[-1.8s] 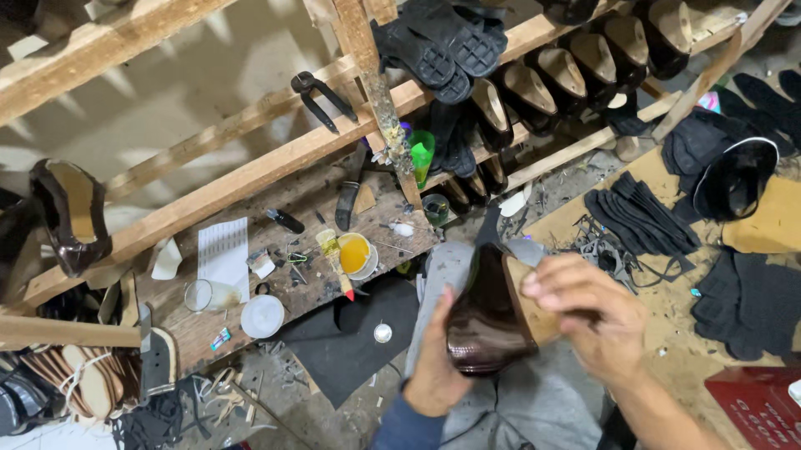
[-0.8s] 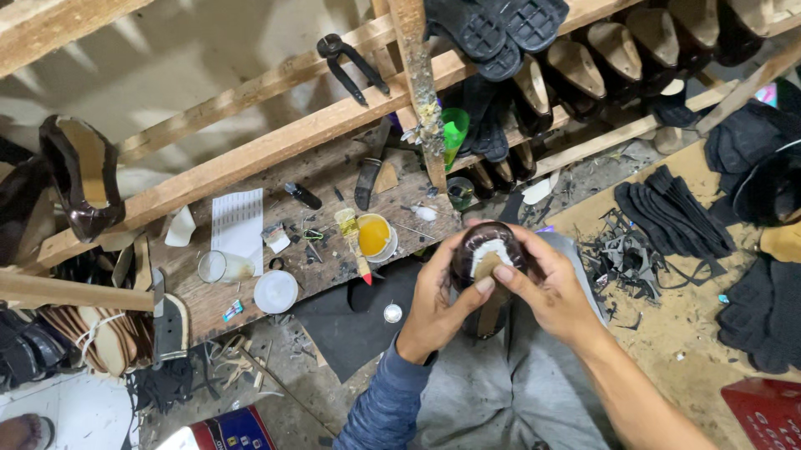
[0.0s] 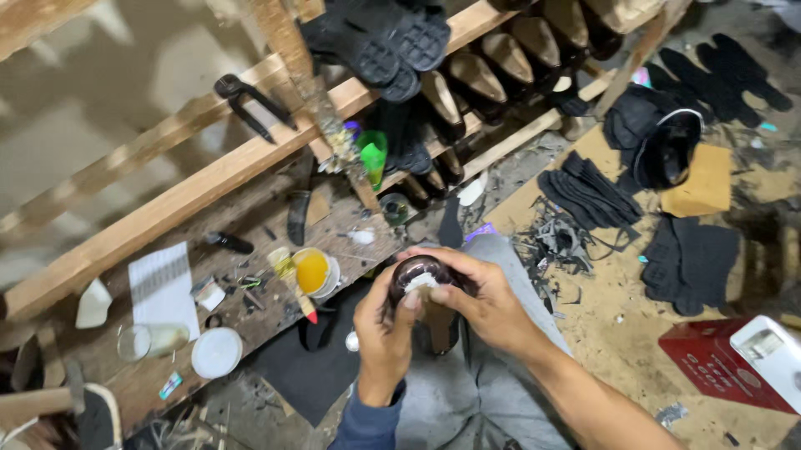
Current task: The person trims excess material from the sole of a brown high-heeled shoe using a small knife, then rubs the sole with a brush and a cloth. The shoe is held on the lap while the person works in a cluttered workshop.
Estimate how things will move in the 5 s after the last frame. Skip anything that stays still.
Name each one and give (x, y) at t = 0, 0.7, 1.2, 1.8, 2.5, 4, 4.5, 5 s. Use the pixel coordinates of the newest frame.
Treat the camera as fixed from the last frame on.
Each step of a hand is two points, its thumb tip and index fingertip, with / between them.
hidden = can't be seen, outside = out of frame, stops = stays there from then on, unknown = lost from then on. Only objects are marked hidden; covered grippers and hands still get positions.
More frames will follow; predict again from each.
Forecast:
glossy brown shoe on a wooden last: (427, 299) (399, 300) (432, 313) (458, 308) (456, 298) (450, 293) (449, 291) (447, 304)
left hand: (415, 293)/(411, 262) (388, 294)/(369, 260) (410, 277)/(400, 253) (447, 282)/(449, 263) (448, 271)/(447, 260) (442, 270)/(441, 256) stops
right hand: (432, 290)/(415, 255) (529, 396)/(528, 362) (548, 384)/(546, 372) (513, 282)/(506, 279) (382, 19)/(380, 0) unknown

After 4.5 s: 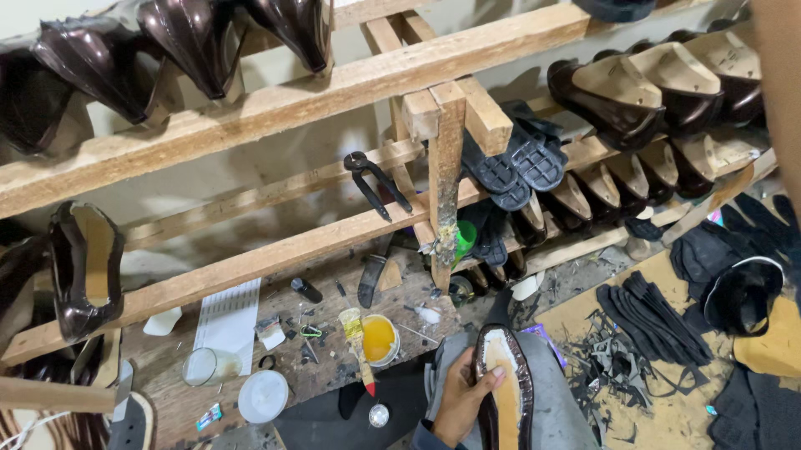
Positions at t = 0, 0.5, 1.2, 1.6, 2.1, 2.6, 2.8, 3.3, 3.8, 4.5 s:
glossy brown shoe on a wooden last: (504, 395) (504, 410) (473, 396) (475, 383) (491, 402) (491, 401) (491, 401) (495, 386) (492, 393) (473, 411)
black rubber outsole: hidden outside (561, 411) (523, 411) (514, 419) (512, 419) (512, 419) (520, 407) (511, 411) (489, 436)
left hand: (500, 369)/(499, 353) (502, 372)/(502, 356) (474, 376)/(457, 324) (476, 360)/(473, 325) (506, 383)/(490, 334) (504, 378)/(491, 338) (503, 377)/(493, 339) (510, 356)/(498, 324) (494, 362)/(490, 328) (482, 388)/(471, 361)

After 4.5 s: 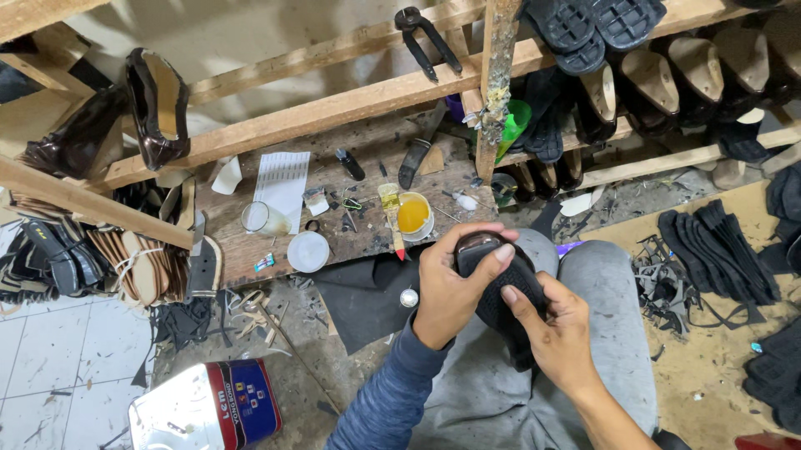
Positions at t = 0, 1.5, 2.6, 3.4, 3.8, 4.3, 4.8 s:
glossy brown shoe on a wooden last: (493, 278) (488, 248) (479, 271) (570, 317) (560, 371) (554, 377) (549, 378)
black rubber outsole: (504, 300) (499, 242) (480, 268) (575, 330) (560, 393) (553, 386) (547, 386)
left hand: (505, 253)/(499, 228) (459, 163)/(468, 159) (475, 247)/(448, 204) (520, 361)/(492, 320) (534, 384)/(521, 358) (543, 357)/(536, 330) (539, 354)/(531, 333)
right hand: (509, 294)/(519, 306) (513, 238)/(506, 259) (490, 268)/(499, 292) (618, 334)/(661, 306) (570, 376)/(611, 340) (560, 372)/(588, 340) (554, 371)/(582, 340)

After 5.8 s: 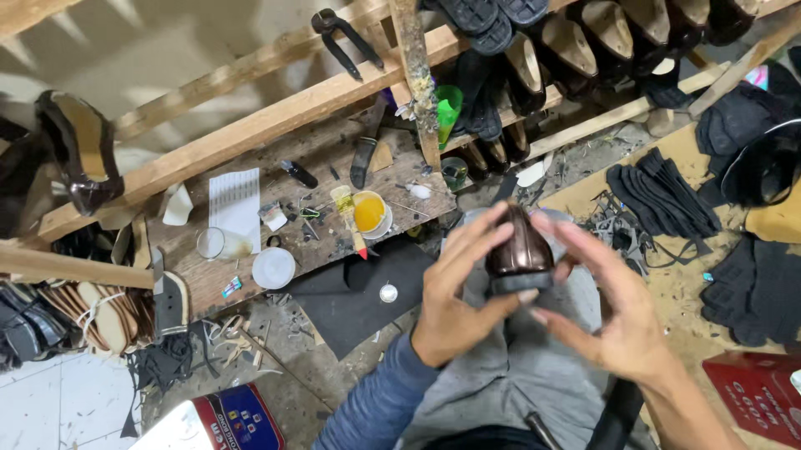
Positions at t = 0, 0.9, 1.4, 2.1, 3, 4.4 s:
glossy brown shoe on a wooden last: (518, 247) (519, 225) (505, 235) (494, 238) (497, 244) (490, 253)
black rubber outsole: (521, 283) (519, 246) (510, 258) (495, 257) (503, 266) (492, 274)
left hand: (525, 299)/(506, 231) (531, 250)/(528, 200) (483, 267)/(468, 219) (485, 265)/(459, 226) (516, 266)/(512, 224) (536, 262)/(530, 232)
right hand: (540, 316)/(564, 226) (533, 247)/(541, 203) (527, 280)/(528, 215) (507, 262)/(519, 243) (533, 263)/(537, 249) (549, 265)/(554, 247)

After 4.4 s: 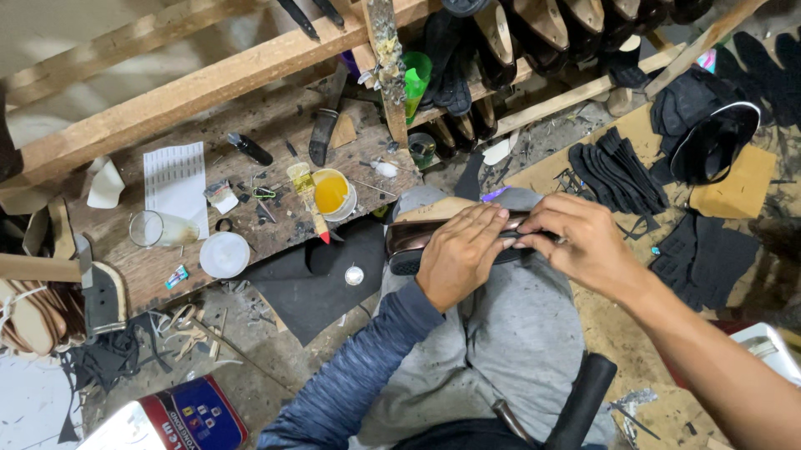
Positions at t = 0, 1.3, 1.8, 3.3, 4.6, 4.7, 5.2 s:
glossy brown shoe on a wooden last: (461, 235) (471, 237) (471, 238) (482, 240) (476, 243) stops
black rubber outsole: (463, 256) (477, 255) (473, 257) (481, 260) (480, 261) (478, 256) (472, 261)
left hand: (507, 243)/(502, 212) (522, 251)/(523, 216) (524, 260)/(523, 211) (435, 258)/(432, 233) (473, 267)/(463, 256) (472, 265)/(464, 251) (449, 270)/(439, 256)
right hand: (520, 246)/(525, 228) (535, 248)/(541, 218) (538, 240)/(534, 219) (496, 279)/(527, 219) (504, 267)/(510, 236) (504, 265)/(508, 230) (486, 267)/(484, 231)

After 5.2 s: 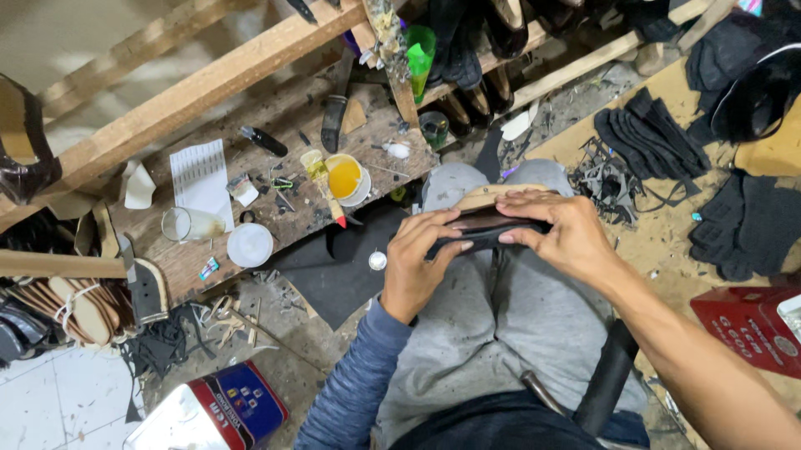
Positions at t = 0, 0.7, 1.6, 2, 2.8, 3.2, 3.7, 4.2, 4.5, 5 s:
glossy brown shoe on a wooden last: (488, 219) (493, 221) (503, 219) (504, 222) (488, 228) (482, 228) (480, 227) (468, 232) (476, 240) (480, 275)
black rubber outsole: (488, 236) (488, 241) (502, 241) (503, 242) (488, 249) (484, 248) (483, 249) (468, 248) (476, 263) (484, 280)
left hand: (464, 246)/(453, 233) (447, 251)/(437, 238) (467, 252)/(455, 244) (469, 248)/(452, 224) (437, 259)/(428, 228) (425, 258)/(422, 234) (411, 257)/(418, 240) (426, 265)/(417, 227) (444, 277)/(428, 231) (482, 265)/(462, 208)
right hand: (502, 241)/(499, 205) (477, 247)/(471, 208) (483, 251)/(487, 237) (485, 249)/(486, 214) (464, 259)/(453, 223) (451, 262)/(443, 227) (465, 258)/(447, 218) (506, 267)/(468, 197) (503, 277)/(487, 201) (484, 325)/(485, 263)

